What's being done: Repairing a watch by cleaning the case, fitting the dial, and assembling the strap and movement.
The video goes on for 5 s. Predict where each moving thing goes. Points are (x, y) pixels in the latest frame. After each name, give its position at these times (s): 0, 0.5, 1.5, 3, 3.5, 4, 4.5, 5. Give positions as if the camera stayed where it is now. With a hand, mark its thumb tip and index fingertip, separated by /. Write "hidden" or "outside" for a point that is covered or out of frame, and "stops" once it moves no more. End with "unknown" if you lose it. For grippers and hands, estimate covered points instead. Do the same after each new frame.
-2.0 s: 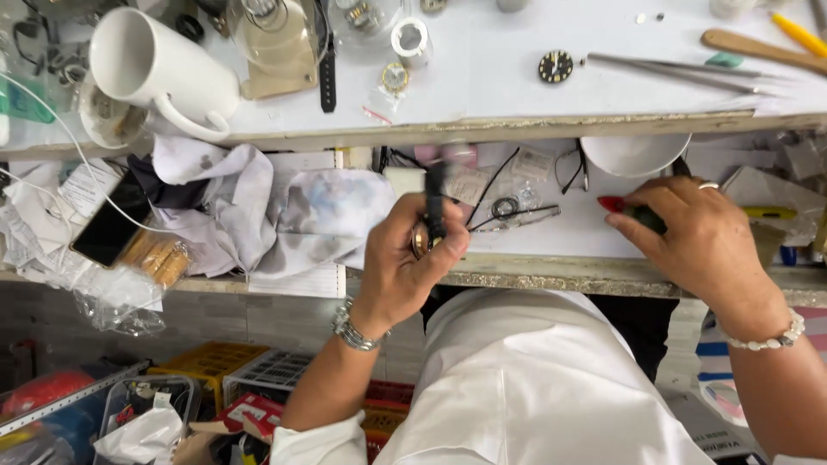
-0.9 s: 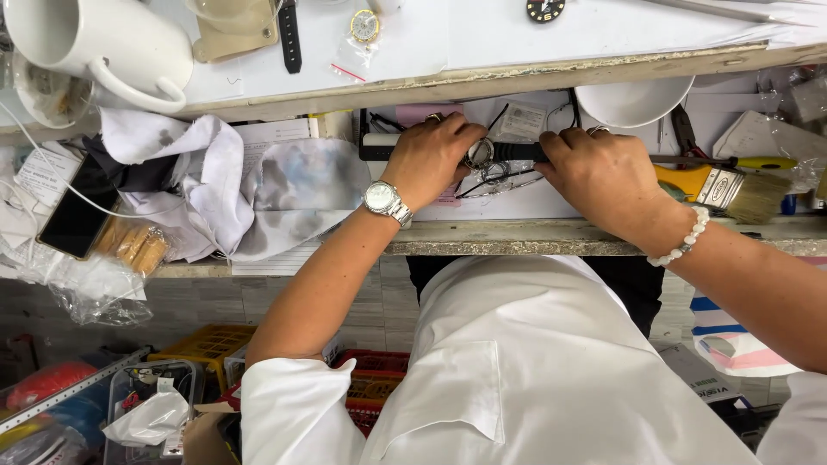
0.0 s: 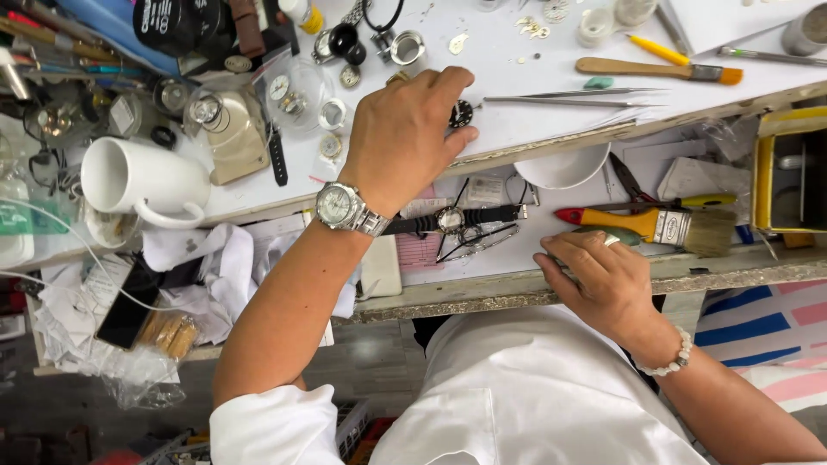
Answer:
black watch dial with movement: (459, 114) (509, 252) (422, 245) (463, 257) (464, 256) (464, 258) (466, 250) (464, 246)
steel tweezers: (566, 99) (566, 99) (566, 99) (648, 12) (635, 22) (643, 19) (650, 19) (586, 230)
teal cleaning putty: (598, 83) (598, 83) (598, 83) (598, 83) (594, 83) (587, 89) (584, 84) (580, 83)
left hand: (473, 137)/(459, 91) (514, 262)/(492, 215) (422, 257)/(420, 230) (454, 260)/(459, 243) (455, 259)/(463, 244) (455, 261)/(463, 246) (451, 251)/(463, 235) (447, 245)/(463, 227)
right hand: (539, 254)/(548, 246) (561, 268)/(522, 206) (550, 133)/(555, 114) (616, 40)/(632, 31) (590, 72)/(607, 55) (598, 61)/(622, 37) (604, 33)/(628, 36) (520, 232)/(523, 217)

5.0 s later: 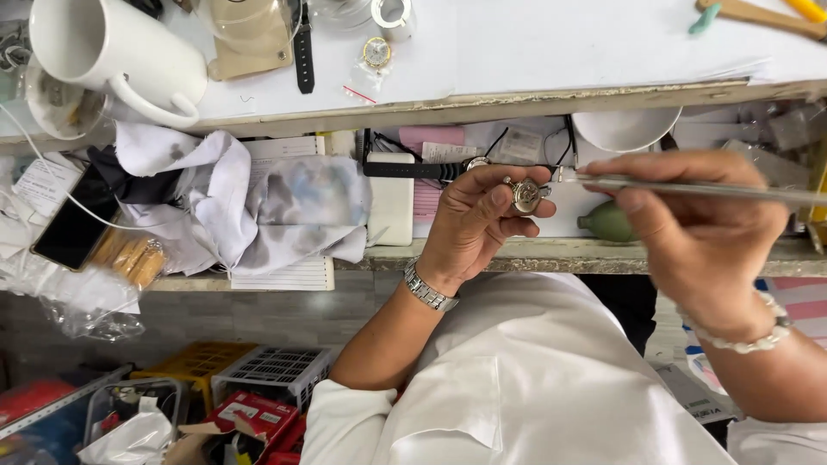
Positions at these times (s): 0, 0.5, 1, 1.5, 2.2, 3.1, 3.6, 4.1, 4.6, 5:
black watch dial with movement: (525, 196) (530, 203) (529, 204) (529, 203) (524, 174) (511, 89) (505, 44) (513, 43) stops
steel tweezers: (704, 190) (672, 234) (674, 236) (670, 234) (819, 194) (734, 47) (733, 43) stops
left hand: (505, 193)/(524, 175) (511, 201)/(527, 187) (511, 201)/(525, 187) (513, 200)/(526, 185) (513, 174)/(517, 161) (519, 15)/outside (513, 40)/(502, 30) (518, 41)/(499, 42) (519, 70)/(504, 35) (499, 198)/(511, 136)
right hand: (618, 184)/(622, 168) (599, 223)/(600, 214) (592, 228)/(591, 219) (585, 220)/(588, 218) (731, 149)/(723, 140) (765, 48)/(780, 22) (588, 224)/(602, 183) (576, 211)/(583, 180) (540, 178)/(531, 180) (536, 177)/(527, 180)

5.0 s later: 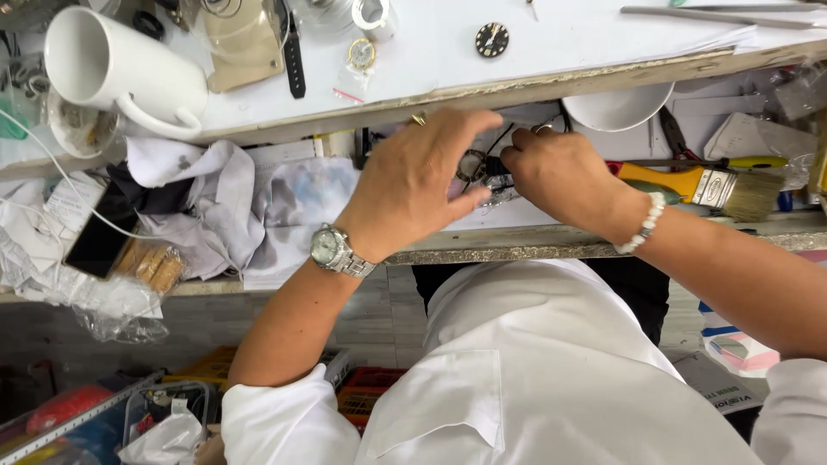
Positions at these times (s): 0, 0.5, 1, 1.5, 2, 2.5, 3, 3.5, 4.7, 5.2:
gold watch case with black strap: (473, 165) (475, 204) (598, 224) (660, 237) (649, 211) (613, 202) (573, 205) (559, 201) stops
black watch dial with movement: (491, 40) (491, 40) (491, 40) (491, 40) (486, 28) (518, 191) (544, 199) (558, 202) stops
left hand: (488, 189)/(492, 126) (495, 189)/(511, 178) (604, 213)/(632, 191) (466, 61)/outside (481, 47)/outside (523, 212)/(535, 175) (538, 222)/(531, 131) (538, 220)/(527, 121) (541, 210)/(521, 117) (544, 210)/(525, 118)
right hand: (531, 167)/(523, 170) (545, 188)/(566, 165) (578, 245)/(598, 212) (630, 271)/(669, 201) (626, 251)/(656, 176) (597, 240)/(618, 167) (570, 245)/(583, 160) (560, 241)/(566, 153) stops

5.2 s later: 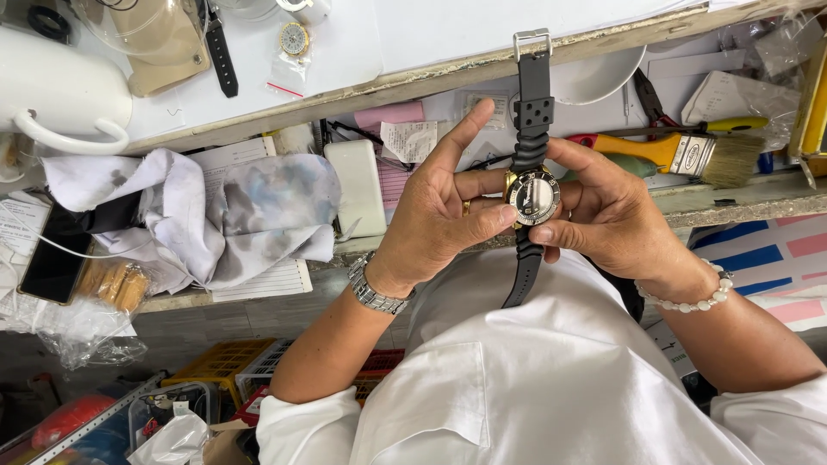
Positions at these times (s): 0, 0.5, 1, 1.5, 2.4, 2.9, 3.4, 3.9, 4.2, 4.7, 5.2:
gold watch case with black strap: (532, 198) (533, 193) (533, 190) (528, 189) (525, 186) (517, 191) (506, 194) (457, 36) (446, 21) (461, 27) (457, 23)
black watch dial with movement: (532, 198) (533, 193) (533, 190) (528, 189) (525, 186) (517, 191) (501, 198) (456, 36) (444, 20) (461, 26) (457, 23)
left hand: (511, 211)/(487, 104) (513, 207)/(486, 104) (512, 200)/(483, 101) (506, 191)/(475, 101) (496, 192)/(459, 104) (488, 192)/(463, 109) (475, 203)/(473, 127) (409, 45)/(373, 2) (410, 35)/outside (485, 64)/outside (475, 47)/outside
right hand: (537, 240)/(533, 140) (534, 236)/(533, 136) (533, 233)/(539, 132) (527, 231)/(534, 135) (520, 215)/(528, 215) (514, 222)/(515, 213) (508, 216)/(521, 184) (494, 52)/(485, 17) outside outside (775, 28)/(726, 15)

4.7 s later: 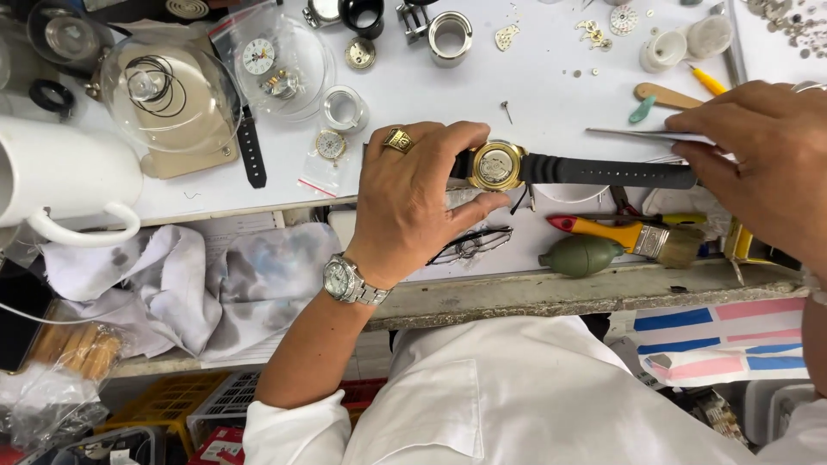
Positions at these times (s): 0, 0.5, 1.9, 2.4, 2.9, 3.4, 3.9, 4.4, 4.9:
gold watch case with black strap: (496, 165) (492, 160) (489, 152) (493, 153) (494, 153) (496, 160) (455, 216) (498, 168) (502, 158)
black watch dial with movement: (496, 165) (492, 160) (489, 152) (493, 153) (494, 153) (496, 160) (455, 216) (498, 168) (502, 158)
steel tweezers: (678, 136) hidden (617, 194) (624, 198) (632, 208) (641, 197) (634, 249) (604, 174) (640, 183)
left hand: (512, 193)/(479, 134) (503, 177)/(471, 132) (496, 172)/(470, 157) (493, 169)/(474, 166) (506, 173)/(475, 158) (492, 194)/(505, 106) (496, 218)/(445, 168) (443, 158)/(436, 156) (497, 202)/(457, 126)
right hand: (679, 138)/(674, 115) (736, 205)/(697, 176) (574, 188)/(575, 175) (562, 190)/(607, 179) (565, 192)/(603, 187) (599, 183)/(603, 150) (578, 261)/(625, 222) (566, 184)/(565, 158) (579, 167)/(595, 143)

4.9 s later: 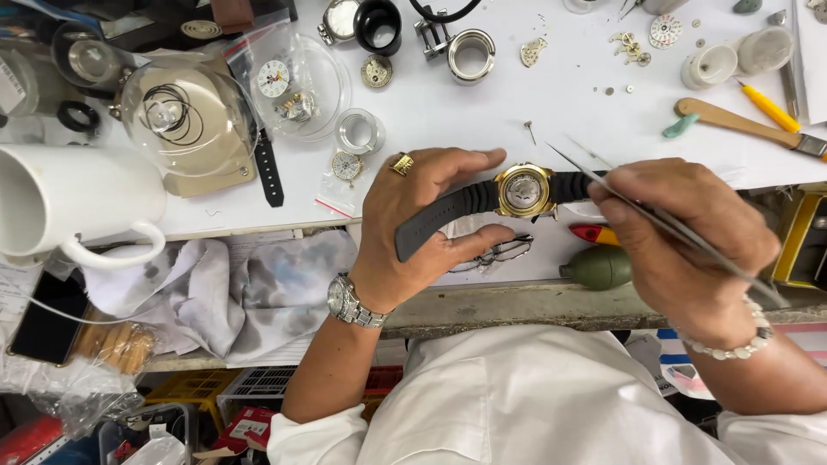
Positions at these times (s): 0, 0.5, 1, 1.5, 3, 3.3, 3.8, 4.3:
steel tweezers: (672, 225) (668, 243) (658, 234) (666, 218) (660, 226) (660, 228) (661, 227) (672, 220)
left hand: (517, 233)/(475, 160) (512, 214)/(490, 181) (513, 215)/(497, 182) (513, 212)/(500, 187) (515, 215)/(503, 191) stops
right hand: (606, 203)/(624, 180) (595, 212)/(586, 196) (587, 209)/(576, 195) (587, 197)/(573, 186) (590, 198)/(577, 191) (590, 200)/(577, 192) (588, 200)/(576, 191) (595, 195)/(581, 186)

